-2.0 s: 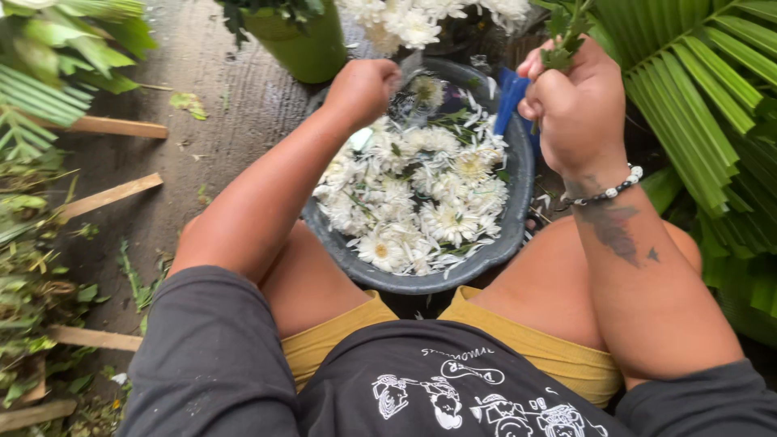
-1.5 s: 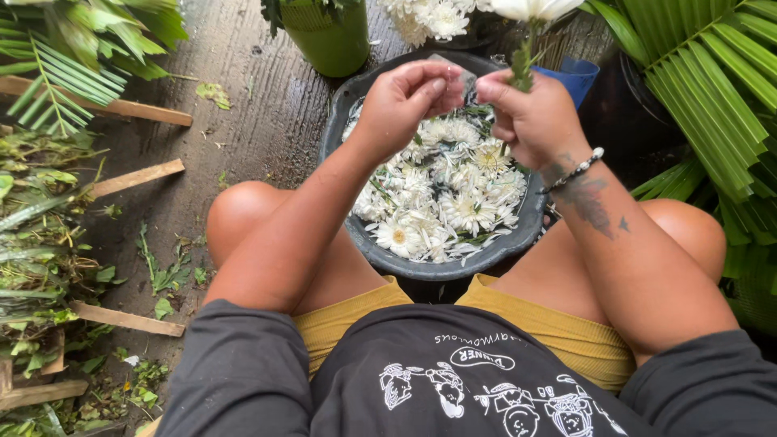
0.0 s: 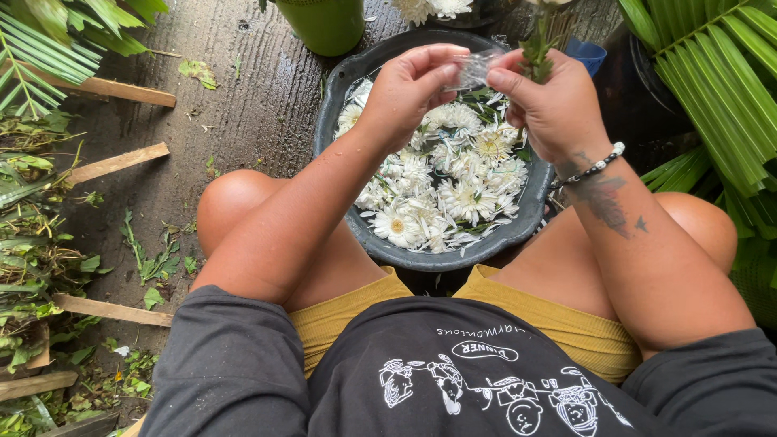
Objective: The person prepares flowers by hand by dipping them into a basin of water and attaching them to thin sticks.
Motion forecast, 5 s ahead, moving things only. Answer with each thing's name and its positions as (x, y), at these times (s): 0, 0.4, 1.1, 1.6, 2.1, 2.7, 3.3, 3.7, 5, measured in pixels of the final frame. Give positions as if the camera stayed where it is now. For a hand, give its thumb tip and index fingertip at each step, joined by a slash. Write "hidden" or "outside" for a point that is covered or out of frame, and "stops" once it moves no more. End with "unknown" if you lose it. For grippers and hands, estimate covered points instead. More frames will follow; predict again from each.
white chrysanthemum with leafy stem: (540, 30) (513, 37) (505, 38) (513, 32) outside outside outside (602, 22) (517, 33)
small clear plastic wrapper: (474, 70) (488, 107) (492, 90) (498, 81) (491, 98) (473, 120) (460, 136) hidden (490, 99)
left hand: (455, 64)/(457, 69) (476, 80)/(472, 78) (468, 71)/(466, 84) (471, 80)/(471, 73) (480, 98)/(481, 89) (419, 172)/(413, 176) (455, 151)/(446, 140) (454, 101)/(455, 107) (475, 95)/(470, 89)
right hand: (489, 75)/(500, 74) (478, 80)/(478, 77) (473, 82)/(487, 88) (481, 79)/(493, 81) (510, 62)/(514, 63) (564, 50)/(546, 12) (553, 51)/(548, 21) (530, 53)/(528, 33) (491, 106)/(504, 86)

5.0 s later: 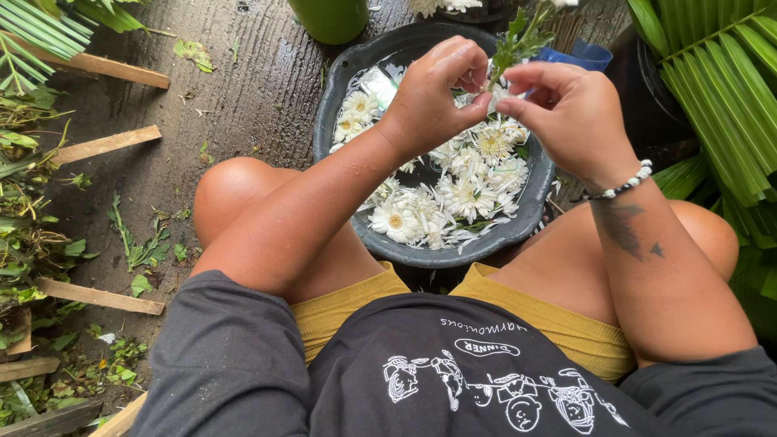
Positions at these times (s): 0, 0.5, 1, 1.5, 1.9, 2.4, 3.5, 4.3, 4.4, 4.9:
white chrysanthemum with leafy stem: (529, 30) (544, 46) (493, 33) (503, 29) (475, 33) outside outside outside outside outside
small clear plastic wrapper: (497, 97) (480, 98) (483, 106) hidden hidden hidden hidden hidden hidden (432, 63)
thin wooden stick: hidden hidden hidden hidden hidden hidden outside (448, 102) (452, 96) (450, 70)
left hand: (482, 92)/(478, 86) (487, 103)/(480, 77) (486, 97)/(482, 102) (481, 94)/(479, 99) (482, 98)/(479, 96) (437, 27)/(431, 36) (443, 37)/(441, 45) (466, 68)/(462, 67) (466, 59)/(463, 58) (443, 35)/(442, 36)
right hand: (497, 105)/(512, 85) (486, 99)/(486, 102) (485, 87)/(490, 80) (475, 93)/(481, 87) (479, 82)/(477, 74) (579, 37)/(573, 43) outside (461, 58)/(467, 49) (466, 55)/(471, 43) (453, 100)/(454, 70)

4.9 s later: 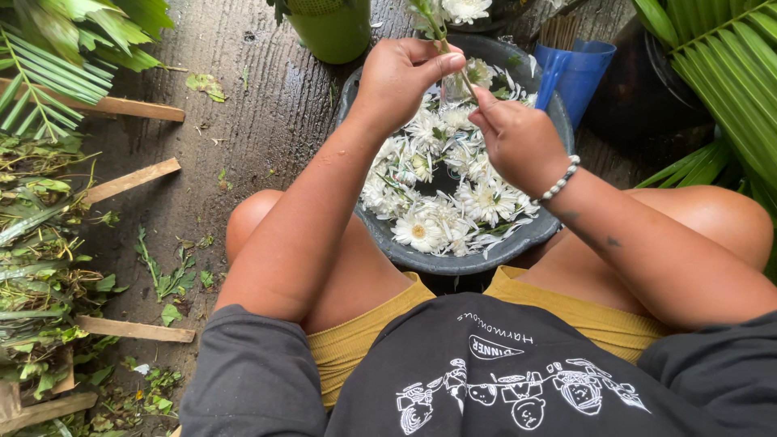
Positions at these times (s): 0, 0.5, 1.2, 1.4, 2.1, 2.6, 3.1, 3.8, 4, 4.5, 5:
white chrysanthemum with leafy stem: (430, 15) hidden hidden hidden outside outside outside outside outside outside (504, 77)
small clear plastic wrapper: (453, 85) (435, 65) (405, 32) (414, 23) (451, 57) (449, 38) (468, 56) (463, 75) (470, 48) hidden hidden
thin wooden stick: (470, 90) (470, 100) (452, 48) (455, 39) (465, 65) (531, 51) (550, 102) (494, 100) (538, 103) (448, 106) (385, 108)
left hand: (463, 58)/(460, 58) (432, 41)/(422, 52) (397, 5)/(375, 41) outside/(378, 37) (450, 26)/(448, 26) (429, 9)/(431, 39) (455, 18)/(451, 41) (474, 41)/(467, 45) (460, 13)/(460, 33) (492, 72)/(484, 79) (489, 92)/(493, 91)
right hand: (474, 117)/(472, 88) (476, 99)/(468, 78) (486, 94)/(480, 92) (503, 85)/(495, 86) (477, 75)/(467, 85) (419, 132)/(412, 143) (444, 115)/(435, 110) (483, 57)/(472, 72) (446, 91)/(436, 104) (506, 68)/(490, 47) (512, 84)/(506, 60)

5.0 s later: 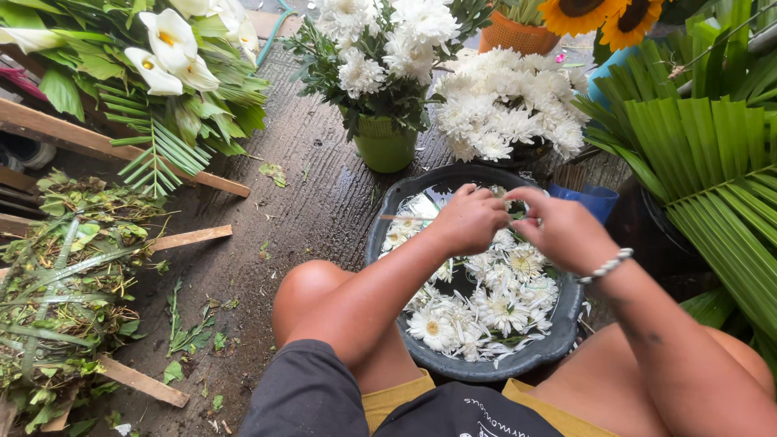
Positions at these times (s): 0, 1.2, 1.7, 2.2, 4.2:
white chrysanthemum with leafy stem: (517, 211) (539, 182) (557, 194) (539, 157) hidden
small clear plastic wrapper: hidden (487, 198) (507, 210) (499, 202) hidden
thin wooden stick: (419, 218) (401, 230) (404, 246) hidden (548, 138)
left hand: (504, 220)/(508, 220) (489, 201)/(488, 198) (497, 216)/(492, 221) (494, 205)/(495, 195) (475, 172)/(484, 176)
right hand: (523, 217)/(519, 199) (491, 230)/(496, 219) (518, 210)/(527, 204) (509, 197)/(514, 196) (569, 127)/(571, 136)

